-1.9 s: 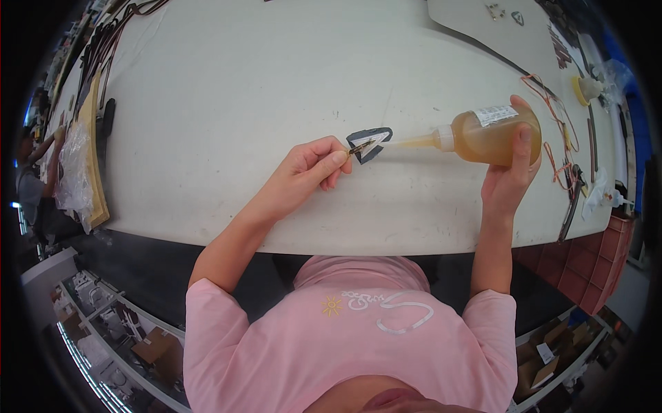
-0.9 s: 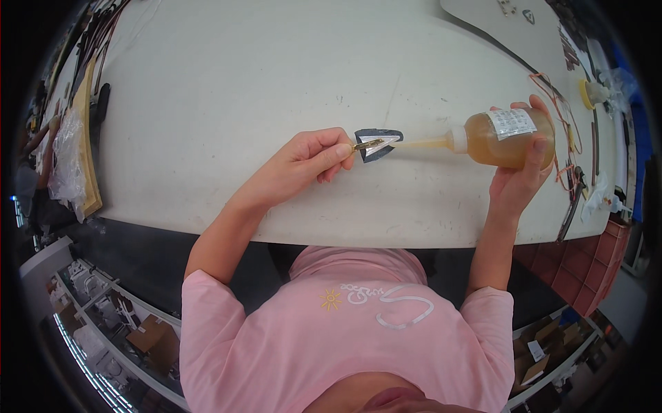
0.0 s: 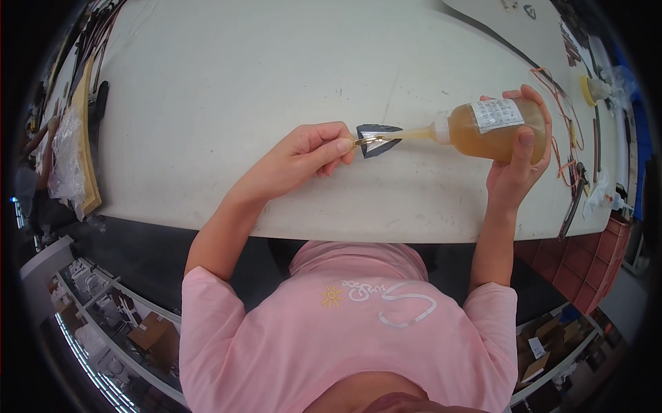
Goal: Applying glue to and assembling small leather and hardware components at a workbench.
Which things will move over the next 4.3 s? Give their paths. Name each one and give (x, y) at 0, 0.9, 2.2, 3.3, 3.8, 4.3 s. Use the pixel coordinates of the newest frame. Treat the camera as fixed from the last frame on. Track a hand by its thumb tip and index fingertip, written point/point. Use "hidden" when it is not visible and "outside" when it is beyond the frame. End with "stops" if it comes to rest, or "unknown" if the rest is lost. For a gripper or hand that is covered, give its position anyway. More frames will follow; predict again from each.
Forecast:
glue squeeze bottle with long nozzle: (490, 130) (492, 133) (491, 130) (518, 132) (492, 131) hidden
right hand: (528, 128)/(524, 89) (529, 133)/(526, 91) (526, 132)/(527, 91) (562, 126)/(538, 91) (543, 135)/(531, 95) unknown

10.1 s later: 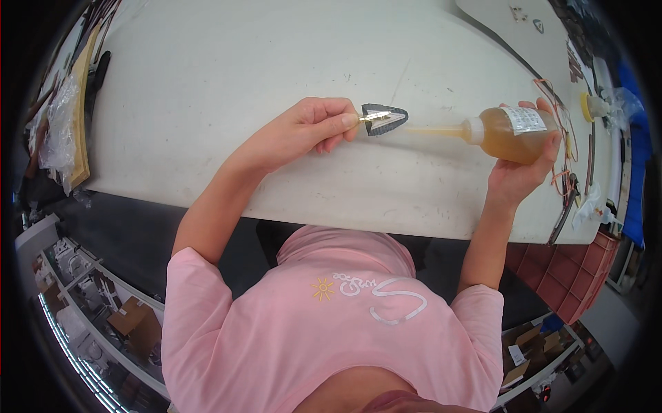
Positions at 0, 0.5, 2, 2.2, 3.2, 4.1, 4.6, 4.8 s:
glue squeeze bottle with long nozzle: (511, 134) (503, 136) (575, 154) (569, 136) (556, 116) stops
triangular leather piece with gold clip: (383, 119) (383, 120) (390, 120) (373, 119) (364, 112) (389, 98) (380, 84) (379, 80)
small pale leather strip: hidden hidden hidden hidden hidden (378, 166) (356, 175) (353, 175)
left hand: (359, 118)/(346, 142) (359, 121)/(347, 144) (358, 118)/(346, 142) (345, 119)/(335, 142) (338, 125)/(339, 146) (366, 118)/(371, 140) (360, 109)/(369, 131) (357, 106)/(365, 130)
right hand: (559, 135)/(539, 101) (550, 146)/(543, 106) (583, 156)/(570, 124) (582, 156)/(573, 134) (526, 114)/(527, 104) (388, 172)/(381, 157) (366, 181)/(358, 167) (363, 181)/(357, 168)

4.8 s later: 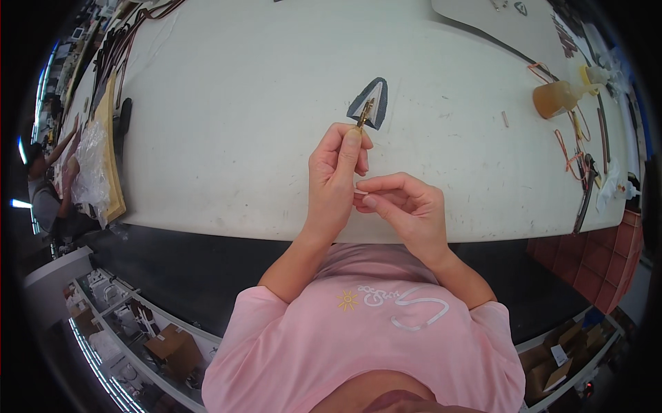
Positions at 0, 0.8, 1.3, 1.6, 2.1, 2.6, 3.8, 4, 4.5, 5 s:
triangular leather piece with gold clip: (369, 104) (374, 107) (388, 120) (393, 124) (395, 124) (394, 124) (391, 124) (386, 125) (333, 70) outside
small pale leather strip: (361, 192) (358, 194) (395, 151) (396, 140) (390, 140) (386, 144) (387, 148) hidden hidden hidden
left hand: (354, 131)/(365, 151) (353, 135)/(363, 153) (367, 143)/(377, 161) (372, 147)/(381, 164) (375, 148)/(384, 163) (376, 147)/(385, 161) (377, 150)/(386, 164) (372, 147)/(383, 162) (319, 88)/(328, 104) (481, 1)/(479, 14)
right hand: (371, 197)/(364, 186) (368, 199)/(368, 190) (402, 161)/(407, 152) (403, 151)/(409, 143) (398, 150)/(401, 143) (392, 153)/(397, 144) (398, 152)/(399, 142) (410, 149)/(410, 138) (505, 105)/(508, 96) (513, 17)/(524, 17)

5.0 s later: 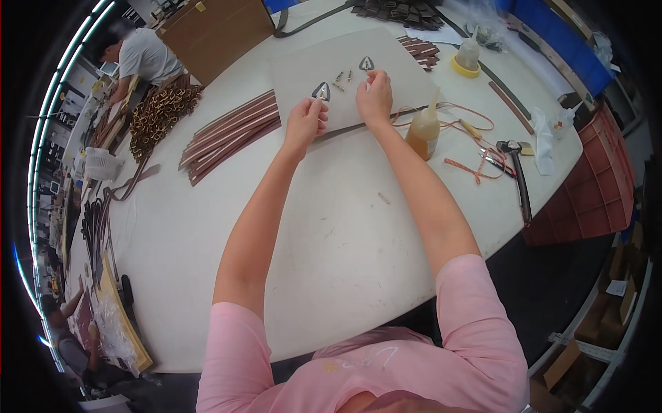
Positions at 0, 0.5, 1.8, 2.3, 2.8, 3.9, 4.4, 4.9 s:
glue squeeze bottle with long nozzle: (423, 134) (423, 134) (423, 134) (423, 134) (423, 134) (426, 132) (423, 127) (326, 199)
triangular leather piece with gold clip: (322, 93) (313, 104) (309, 109) stops
triangular leather piece with gold clip: (366, 64) (362, 63) (283, 279) (286, 256) (285, 255) (277, 258) (267, 269) (267, 270)
left hand: (317, 102)/(323, 114) (312, 107)/(307, 121) (254, 265)/(303, 266) (286, 272)/(297, 272) (285, 270)/(294, 272) (270, 266)/(275, 272) (263, 275)/(269, 282) (264, 275)/(270, 281)
right hand: (356, 85)/(365, 75) (363, 69)/(376, 68) (291, 259)/(295, 262) (297, 237)/(299, 244) (296, 239)/(300, 245) (416, 140)/(434, 122) (445, 128)/(446, 85) (339, 180)/(314, 202)

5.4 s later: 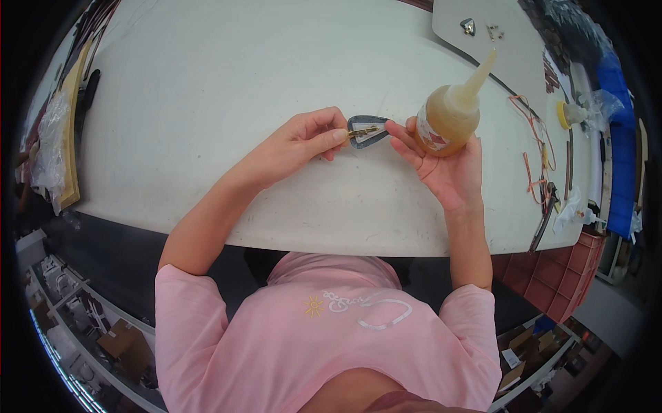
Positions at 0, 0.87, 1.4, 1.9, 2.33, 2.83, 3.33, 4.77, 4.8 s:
glue squeeze bottle with long nozzle: (449, 118) (455, 117) (447, 117) (517, 126) (509, 150) (508, 143) (486, 138) stops
triangular leather piece with gold clip: (367, 131) (372, 129) (369, 133) (370, 132) (375, 142) stops
right hand: (454, 120)/(417, 113) (473, 112)/(424, 112) (474, 109)/(419, 106) (564, 132)/(536, 101) (551, 153)/(543, 114) (551, 138)/(531, 102) (519, 124)/(513, 102) stops

